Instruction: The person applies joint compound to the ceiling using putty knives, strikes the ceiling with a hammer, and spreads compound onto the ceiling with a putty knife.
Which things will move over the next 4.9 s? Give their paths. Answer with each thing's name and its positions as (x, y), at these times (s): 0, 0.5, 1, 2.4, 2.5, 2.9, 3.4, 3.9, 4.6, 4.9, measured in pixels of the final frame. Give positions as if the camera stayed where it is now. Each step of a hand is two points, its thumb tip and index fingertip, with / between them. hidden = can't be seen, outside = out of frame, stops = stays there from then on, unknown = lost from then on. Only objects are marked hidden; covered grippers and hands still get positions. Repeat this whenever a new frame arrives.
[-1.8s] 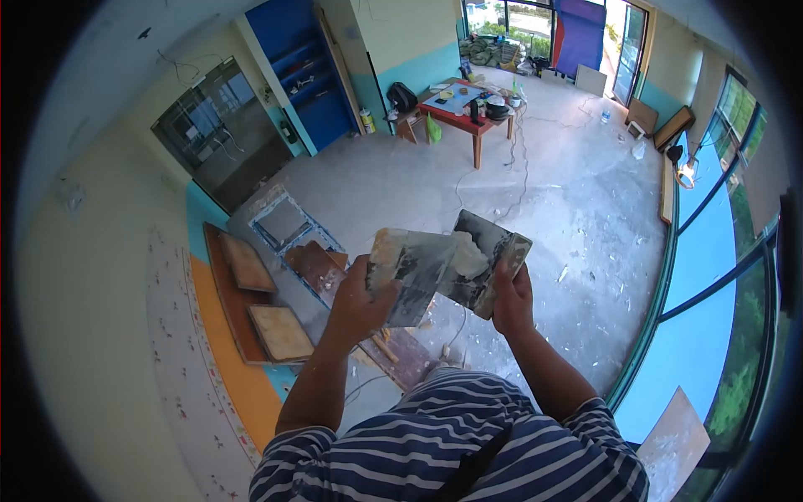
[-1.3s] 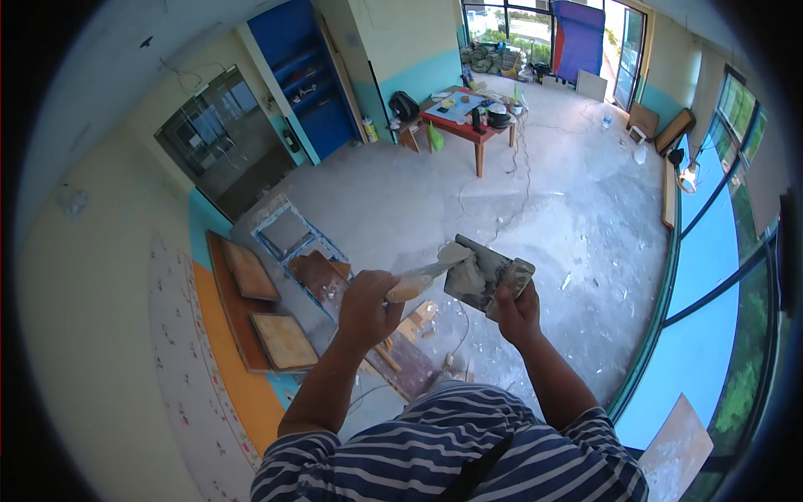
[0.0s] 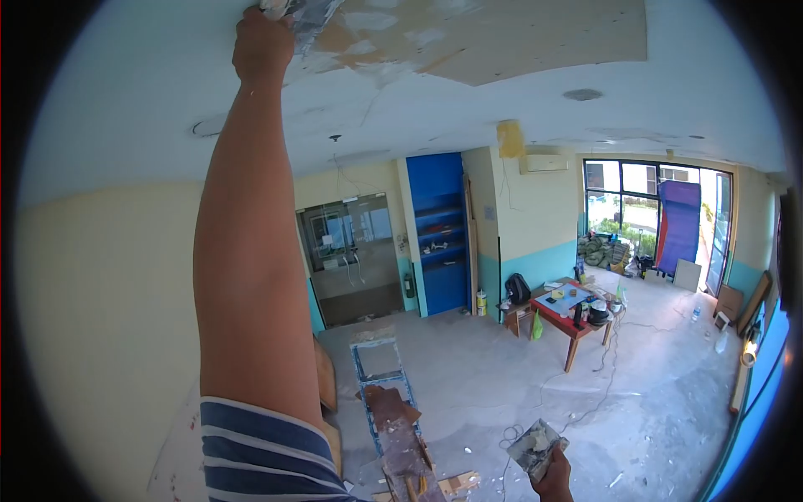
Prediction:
wide putty knife with wooden handle: (301, 15) (300, 53) outside (255, 5) (285, 3) (354, 91) (485, 438) (475, 410) (476, 430) (492, 424)
putty knife loaded with joint compound: (537, 449) (547, 454) (574, 467) (550, 465) (551, 465) (551, 463) (518, 453) (543, 436) (552, 431) (548, 431)
left hand: (291, 14)/(259, 20) (300, 59)/(294, 64) outside outside outside (342, 92)/(296, 91) (496, 426)/(487, 425) (469, 418)/(461, 402) (455, 444)/(475, 434) (465, 437)/(481, 424)
right hand: (559, 444)/(544, 436) (570, 450)/(558, 446) (595, 466)/(583, 459) (573, 460)/(559, 453) (573, 461)/(559, 453) (572, 459)/(558, 450) (542, 441)/(523, 437) (565, 433)/(553, 430) (572, 429)/(569, 423) (568, 430)/(565, 424)

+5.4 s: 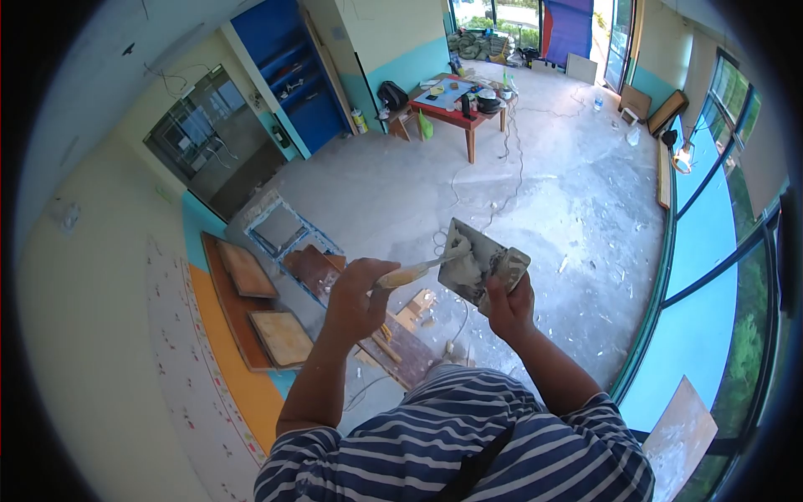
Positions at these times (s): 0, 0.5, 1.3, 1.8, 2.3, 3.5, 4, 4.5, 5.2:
wide putty knife with wooden handle: (417, 270) (385, 234) hidden hidden hidden hidden hidden (313, 178) (404, 302)
putty knife loaded with joint compound: (482, 267) (471, 268) (460, 284) (469, 289) (486, 286) (497, 290) (497, 298) (480, 293) (498, 285)
left hand: (386, 286)/(395, 265) (357, 265)/(367, 246) unknown
right hand: (493, 278)/(498, 262) (488, 269)/(487, 256) (484, 269)/(465, 264) (493, 275)/(473, 270) (510, 276)/(495, 277) (518, 282)/(504, 282) (518, 291)/(505, 290) (507, 282)/(483, 276) (522, 276)/(500, 269)

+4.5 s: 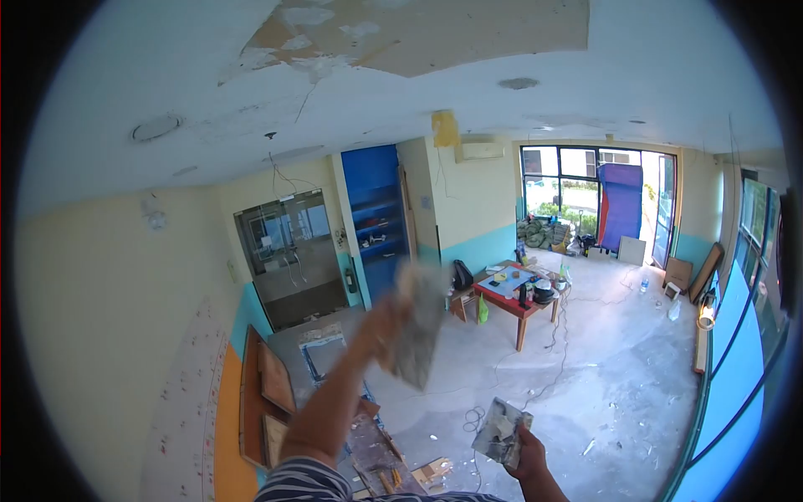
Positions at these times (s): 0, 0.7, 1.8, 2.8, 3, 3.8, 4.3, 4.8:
wide putty knife with wooden handle: (415, 324) (439, 434) (377, 417) (328, 329) (322, 229) (290, 80) (277, 92) (294, 82)
putty knife loaded with joint compound: (502, 433) (516, 428) (531, 456) (543, 455) (541, 447) (521, 416) (518, 421) (513, 417)
left hand: (410, 305)/(401, 301) (442, 419)/(434, 414) (373, 421)/(370, 413) (345, 333)/(341, 330) (315, 234)/(309, 231) (282, 78)/(270, 71) (270, 98)/(256, 97) (288, 86)/(279, 79)
right hand: (524, 426)/(506, 421) (537, 422)/(520, 417) (547, 452)/(537, 447) (558, 455)/(550, 448) (556, 447)/(547, 442) (535, 419)/(527, 413) (533, 424)/(525, 418) (528, 419)/(521, 414)

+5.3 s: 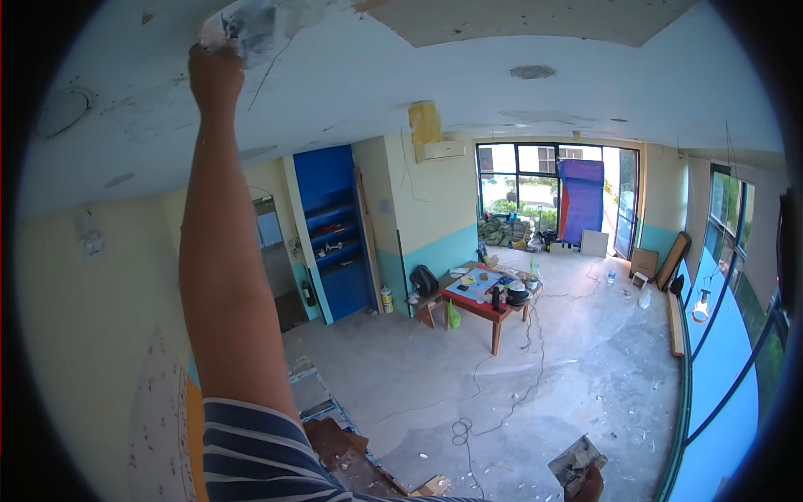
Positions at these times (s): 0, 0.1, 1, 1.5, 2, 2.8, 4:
wide putty knife with wooden handle: (241, 30) (254, 35) (420, 4) (332, 45) (265, 30) (270, 28) (358, 215)
putty knife loaded with joint compound: (577, 466) (577, 466) (608, 491) (597, 483) (589, 473) (583, 476) (562, 463)
left hand: (233, 40)/(212, 44) (246, 41)/(231, 48) (393, 3)/(406, 1) (330, 48)/(306, 48) (264, 13)/(250, 5) (258, 14)/outside (338, 216)/(319, 207)
right hand: (593, 464)/(584, 460) (594, 464)/(585, 461) (620, 496)/(611, 489) (602, 491)/(604, 483) (599, 477)/(596, 469) (599, 478)/(591, 471) (581, 460)/(569, 452)

